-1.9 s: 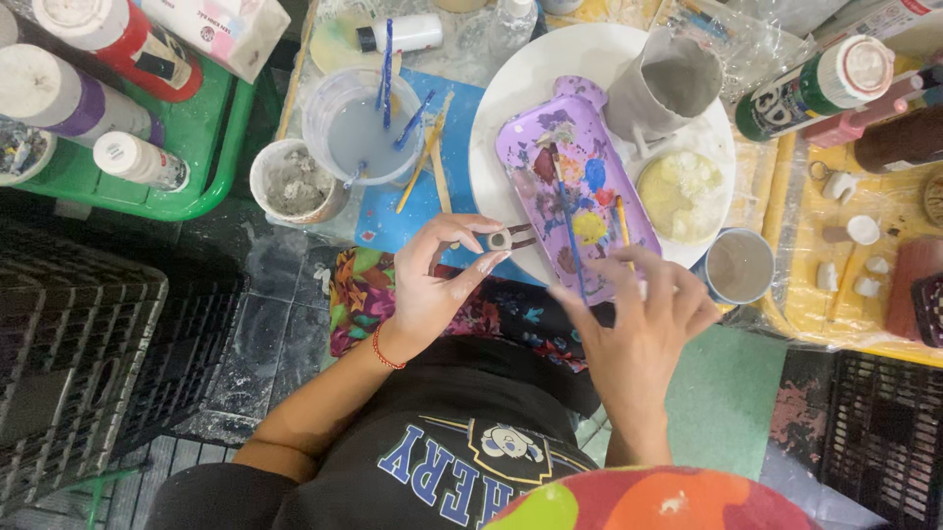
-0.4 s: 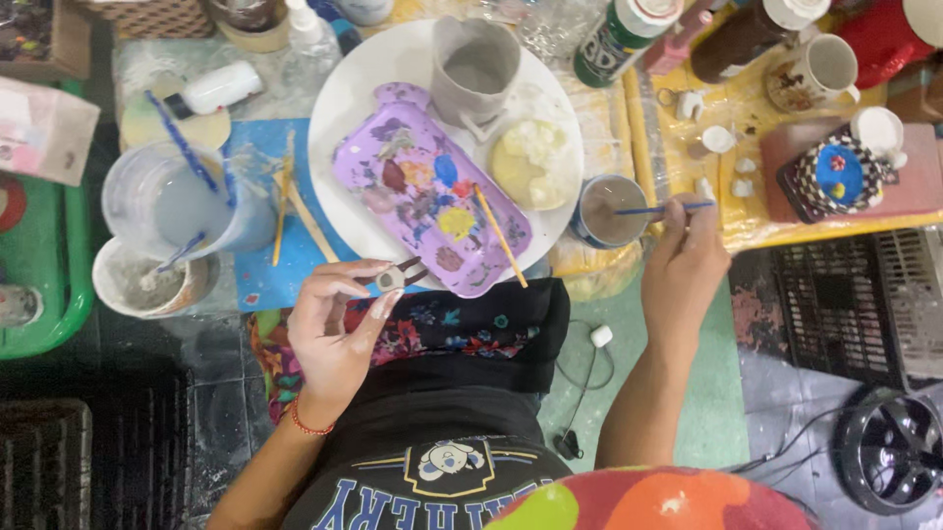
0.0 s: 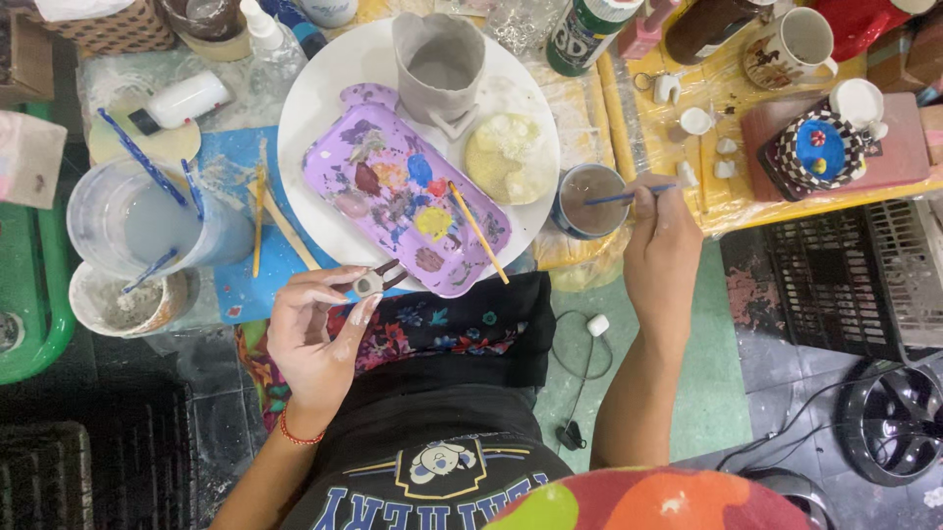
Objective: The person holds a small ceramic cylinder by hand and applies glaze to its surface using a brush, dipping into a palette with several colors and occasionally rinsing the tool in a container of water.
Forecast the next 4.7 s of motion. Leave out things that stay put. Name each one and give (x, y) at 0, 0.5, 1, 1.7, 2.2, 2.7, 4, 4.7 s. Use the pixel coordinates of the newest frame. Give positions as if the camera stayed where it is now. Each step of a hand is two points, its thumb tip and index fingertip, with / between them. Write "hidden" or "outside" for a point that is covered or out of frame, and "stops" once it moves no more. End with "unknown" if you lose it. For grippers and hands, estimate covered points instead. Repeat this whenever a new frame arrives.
long blue paintbrush: (625, 196) (628, 201) (641, 201) (686, 202) (634, 199) (623, 212) (636, 219) (566, 204)
right hand: (646, 187)/(642, 189) (647, 192)/(643, 198) (664, 192)/(659, 209) (714, 193)/(701, 200) (650, 199)/(642, 194) (651, 210)/(639, 206) (645, 222)/(634, 217) (599, 214)/(587, 206)

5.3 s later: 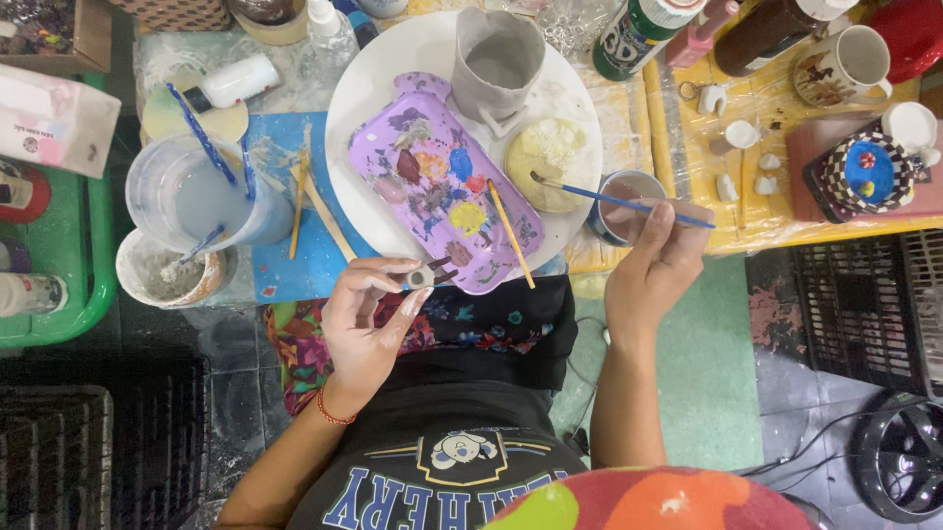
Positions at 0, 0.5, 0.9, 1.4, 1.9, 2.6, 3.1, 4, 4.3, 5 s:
small ceramic cylinder with two brown prongs: (424, 275) (419, 269) (415, 265) (386, 251) (386, 243) (391, 241) (356, 246) stops
long blue paintbrush: (622, 202) (641, 198) (630, 195) (641, 210) (659, 209) (634, 206) (502, 214) hidden hidden hidden
left hand: (428, 288)/(401, 277) (420, 282)/(391, 272) (411, 286)/(380, 279) (382, 261)/(358, 247) (380, 252)/(358, 206) (385, 248)/(353, 213) (314, 298)/(311, 313) outside outside outside
right hand: (665, 206)/(652, 207) (683, 211)/(665, 211) (671, 209)/(661, 206) (680, 224)/(662, 225) (684, 232)/(668, 230) (668, 238)/(650, 231) (516, 258)/(504, 243) (103, 358)/outside outside outside

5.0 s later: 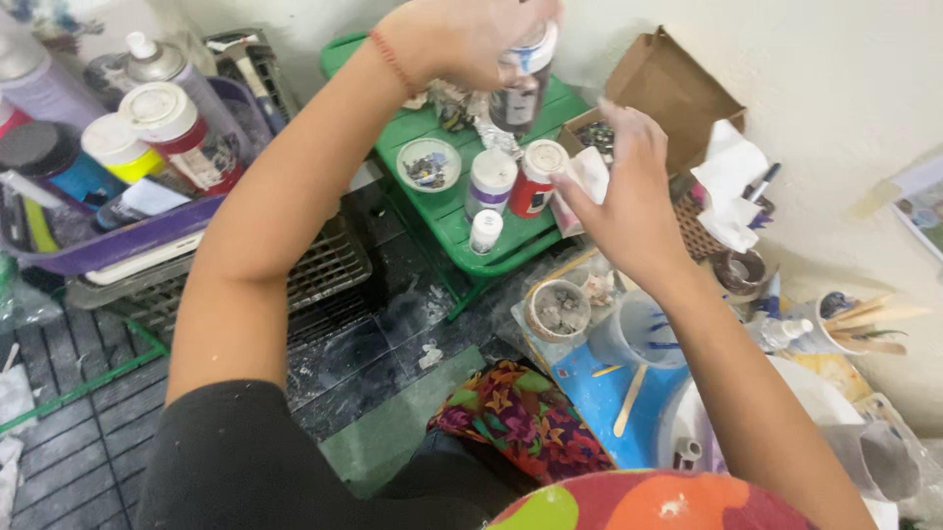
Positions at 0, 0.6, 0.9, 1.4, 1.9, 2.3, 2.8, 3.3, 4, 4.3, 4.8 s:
long blue paintbrush: hidden hidden (804, 524) (804, 524) (804, 524) (804, 524) (804, 524) (804, 524) (694, 465) stops
jar of brown glaze: (519, 91) (845, 485) outside (596, 477) (580, 412) (611, 412) (647, 418) stops
white jar lid: (530, 44) (795, 397) outside (542, 427) (509, 401) (496, 383) (492, 376) (510, 399) (521, 417) stops
left hand: (550, 93)/(583, 17) outside outside (649, 480)/(635, 418) (600, 444)/(590, 369) (579, 402)/(581, 367) (578, 385)/(592, 360) (567, 397)/(585, 380) (570, 412)/(585, 391) stops
right hand: (559, 181)/(601, 103) (857, 483)/outside outside (565, 485)/(637, 441) (545, 423)/(605, 393) (568, 403)/(648, 399) outside outside (693, 468)/(690, 462) (683, 464)/(685, 458) (687, 466)/(683, 456)

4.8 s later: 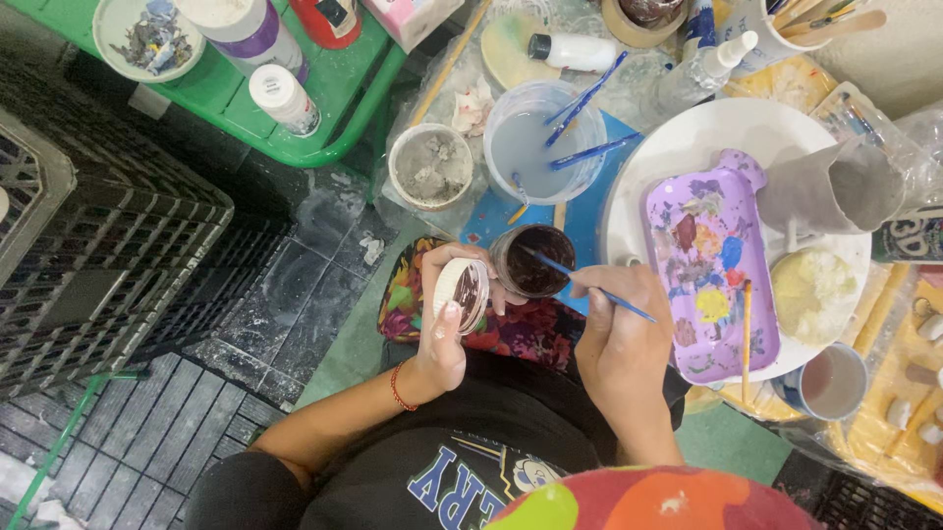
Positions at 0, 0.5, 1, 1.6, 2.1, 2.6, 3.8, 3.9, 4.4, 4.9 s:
long blue paintbrush: (589, 284) (698, 315) (761, 409) (728, 390) (730, 394) (724, 387) (737, 409) (735, 405) (721, 392) (724, 397)
white jar lid: (461, 294) (488, 286) (511, 268) (523, 252) (517, 253) (511, 245) (538, 247) (541, 245) (545, 253) (556, 254)
left hand: (453, 301)/(472, 258) (517, 319)/(487, 246) (544, 293)/(511, 232) (553, 277)/(536, 212) (552, 279)/(513, 211) (540, 271)/(508, 222) (565, 271)/(510, 190) (561, 267)/(495, 196) (569, 284)/(490, 217) (553, 282)/(499, 234)
right hand: (595, 284)/(587, 277) (762, 336)/(743, 319) (793, 456)/(779, 440) (752, 429)/(744, 410) (748, 426)/(740, 411) (741, 421)/(736, 409) (754, 453)/(754, 437) (754, 449)/(752, 432) (742, 432)/(741, 420) (741, 437)/(740, 422)

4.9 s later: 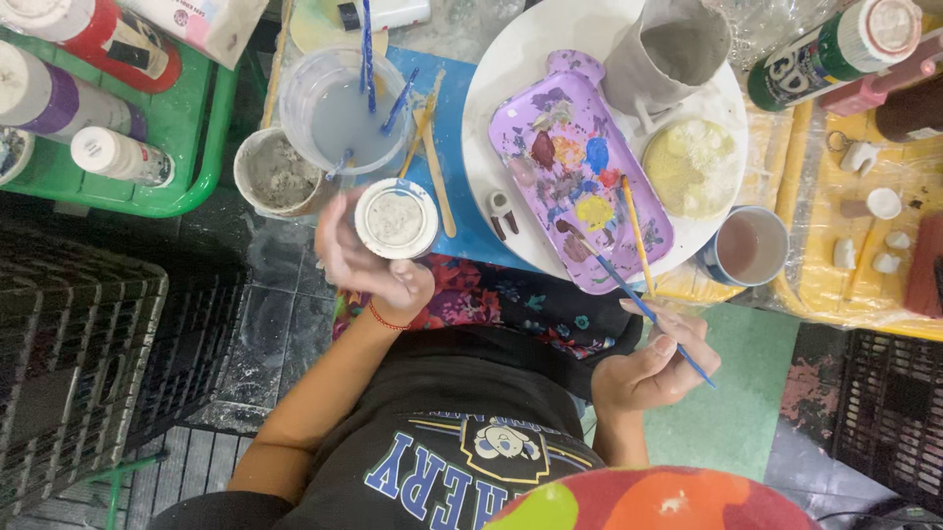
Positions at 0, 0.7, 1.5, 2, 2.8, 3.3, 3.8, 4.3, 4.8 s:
small ceramic cylinder with two brown prongs: (501, 211) (501, 211) (503, 227) (507, 234) (519, 257) (515, 253) (517, 255) (529, 262) (525, 267)
long blue paintbrush: (641, 305) (637, 305) (806, 343) (781, 314) (649, 321) (635, 322) stops
left hand: (399, 246)/(317, 216) (479, 259)/(483, 218) (491, 240)/(500, 198) (503, 246)/(500, 215) (508, 275)/(511, 242) (504, 273)/(510, 233) (501, 269)/(514, 235) (514, 279)/(525, 244) (512, 281)/(514, 230)
right hand: (674, 339)/(673, 325) (672, 340)/(672, 325) (843, 375)/(828, 367) (802, 334)/(793, 328) (672, 347)/(675, 337) (659, 349)/(656, 335) (661, 350)/(657, 334) (665, 356)/(665, 340) (663, 353)/(666, 338)

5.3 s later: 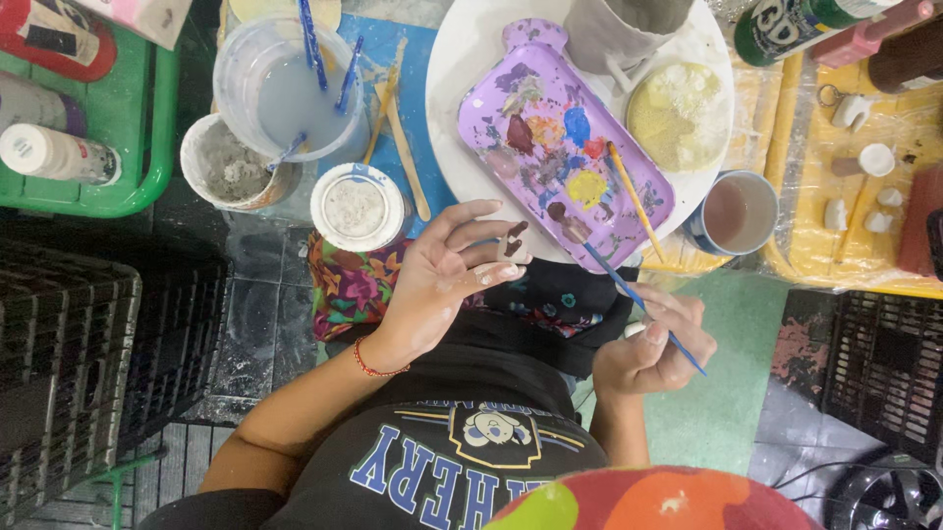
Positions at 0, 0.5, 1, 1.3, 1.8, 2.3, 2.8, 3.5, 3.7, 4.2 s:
small ceramic cylinder with two brown prongs: (513, 246) (509, 236) (499, 244) (496, 248) (517, 259) (496, 262) (500, 262) (502, 264) (502, 264) (494, 276)
long blue paintbrush: (631, 293) (721, 318) (774, 278) (772, 279) (658, 299) (634, 287) (641, 290) (636, 288) (636, 289) (645, 289)
left hand: (504, 274)/(497, 210) (497, 263)/(504, 220) (496, 267)/(492, 240) (494, 268)/(484, 242) (509, 278)/(501, 251) (509, 269)/(518, 229) (500, 279)/(505, 225) (515, 270)/(514, 228) (515, 274)/(519, 233) (516, 283)/(518, 248)
right hand: (660, 324)/(662, 310) (760, 353)/(756, 342) (797, 301)/(785, 289) (793, 301)/(781, 287) (704, 337)/(701, 324) (671, 316)/(671, 305) (675, 320)/(675, 306) (673, 318)/(673, 304) (676, 320)/(675, 305) (685, 315)/(681, 300)

